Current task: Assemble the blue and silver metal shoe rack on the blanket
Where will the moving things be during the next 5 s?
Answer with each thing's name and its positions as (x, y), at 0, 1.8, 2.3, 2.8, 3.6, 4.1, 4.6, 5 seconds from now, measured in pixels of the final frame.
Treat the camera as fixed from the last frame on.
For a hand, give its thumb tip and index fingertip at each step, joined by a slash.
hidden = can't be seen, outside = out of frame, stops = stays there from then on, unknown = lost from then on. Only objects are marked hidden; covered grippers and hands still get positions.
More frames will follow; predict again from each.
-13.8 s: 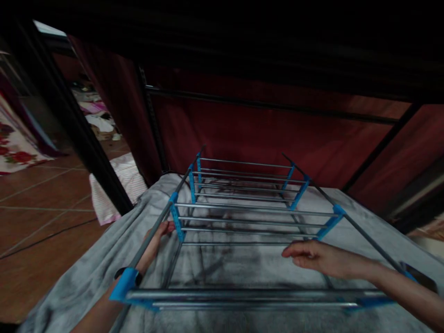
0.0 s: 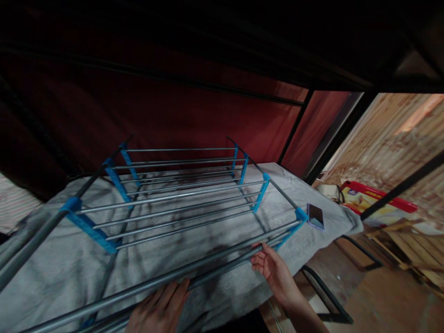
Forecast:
blue and silver metal shoe rack: (191, 208) (179, 226) (176, 231) (177, 229) (166, 225) (175, 222) (175, 225) (179, 222)

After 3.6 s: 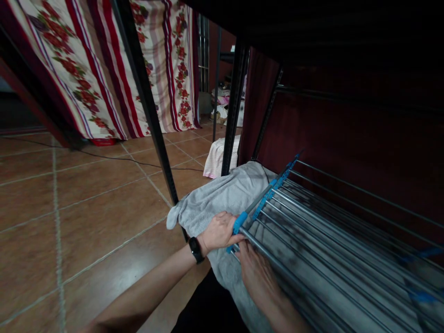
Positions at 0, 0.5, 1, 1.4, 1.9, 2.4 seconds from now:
blue and silver metal shoe rack: (333, 248) (341, 253) (343, 257) (341, 256) (343, 255) (345, 254)
left hand: (243, 240)/(241, 225) (244, 234)/(242, 232) (235, 217)/(244, 232) (235, 211)/(242, 230) unknown

